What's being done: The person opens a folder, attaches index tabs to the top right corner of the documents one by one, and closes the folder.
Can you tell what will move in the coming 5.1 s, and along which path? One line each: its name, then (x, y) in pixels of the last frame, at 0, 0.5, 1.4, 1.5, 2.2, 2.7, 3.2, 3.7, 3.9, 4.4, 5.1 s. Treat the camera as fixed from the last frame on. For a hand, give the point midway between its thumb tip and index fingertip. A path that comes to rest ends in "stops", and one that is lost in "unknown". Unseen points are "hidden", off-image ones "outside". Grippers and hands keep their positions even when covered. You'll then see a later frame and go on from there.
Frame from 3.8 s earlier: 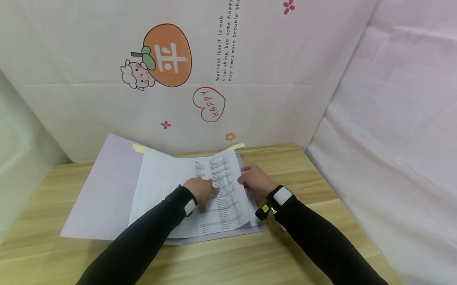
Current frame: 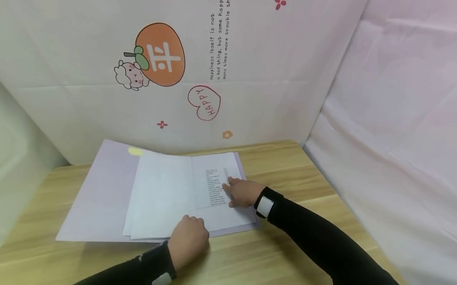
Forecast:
yellow index tab pad: hidden hidden (279, 213) (279, 213) (279, 213) (279, 213) (279, 213) (281, 219) (280, 217) (274, 210) (224, 195)
left hand: (202, 239) (199, 241) (202, 247) (201, 247) (202, 248) (201, 247) (198, 246) (198, 247) (198, 247) (200, 244) (225, 208)
right hand: (230, 196) (217, 200) (193, 169) (191, 172) (197, 224) (238, 217) (274, 213) (294, 219) (294, 218) (288, 213) (237, 201)

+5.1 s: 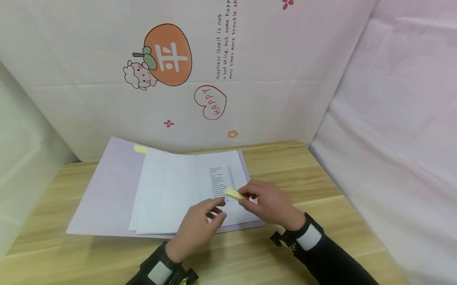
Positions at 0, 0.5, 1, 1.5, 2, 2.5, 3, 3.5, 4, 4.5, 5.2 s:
yellow index tab pad: (235, 194) (218, 201) (213, 204) (212, 205) (199, 197) (215, 238) (212, 256) (234, 247) (289, 231) (298, 224) (294, 224)
yellow index tab: hidden hidden hidden hidden (223, 200) (232, 197) (242, 197) (249, 195) (257, 193) (263, 187) (267, 185)
left hand: (231, 207) (222, 201) (223, 206) (220, 208) (202, 195) (214, 241) (203, 263) (224, 267) (282, 255) (290, 246) (289, 256)
right hand: (243, 200) (225, 205) (227, 207) (228, 208) (235, 204) (246, 201) (255, 201) (262, 199) (269, 196) (274, 191) (279, 189)

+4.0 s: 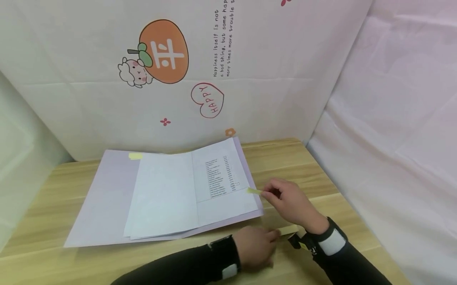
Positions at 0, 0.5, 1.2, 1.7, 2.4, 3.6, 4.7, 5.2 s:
yellow index tab pad: (288, 230) (297, 223) (288, 223) stops
yellow index tab: (255, 192) (261, 185) (266, 184) (265, 185) (254, 175) (232, 152) stops
left hand: (281, 254) (288, 244) (288, 255) (215, 197) (212, 209) (222, 177) (233, 165) (233, 164)
right hand: (267, 195) (273, 190) (277, 188) (276, 189) (265, 178) (241, 152) (240, 152) (244, 149)

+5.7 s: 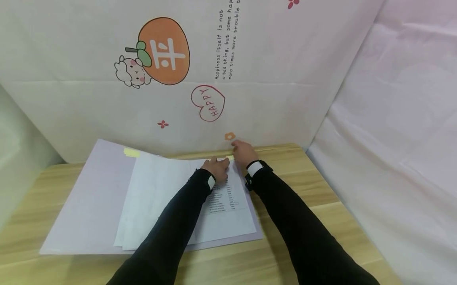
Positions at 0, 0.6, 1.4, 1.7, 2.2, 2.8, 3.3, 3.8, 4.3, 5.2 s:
printed document pages: (170, 188) (170, 188) (170, 188) (170, 188) (170, 188) (170, 188) (170, 188) (170, 188) (170, 188) (186, 208)
left hand: (232, 168) (231, 171) (226, 186) (226, 184) unknown
right hand: (239, 149) (236, 158) (236, 165) (235, 178) (233, 182) (234, 209) (236, 208) (235, 208) (218, 215) (175, 240)

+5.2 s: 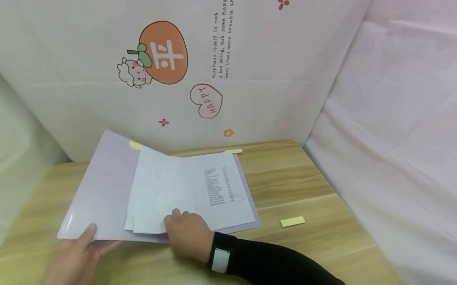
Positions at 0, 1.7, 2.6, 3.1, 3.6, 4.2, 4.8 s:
purple folder: (118, 194) (149, 198) (154, 198) (154, 199) (153, 198) (158, 195) (191, 188)
printed document pages: (186, 192) (198, 184) (213, 195) stops
left hand: (100, 215) (102, 213) (102, 213) (102, 214) (104, 213) (137, 210) (188, 214)
right hand: (177, 229) (201, 209) (221, 230) (206, 209) (218, 199) (231, 197) (238, 200)

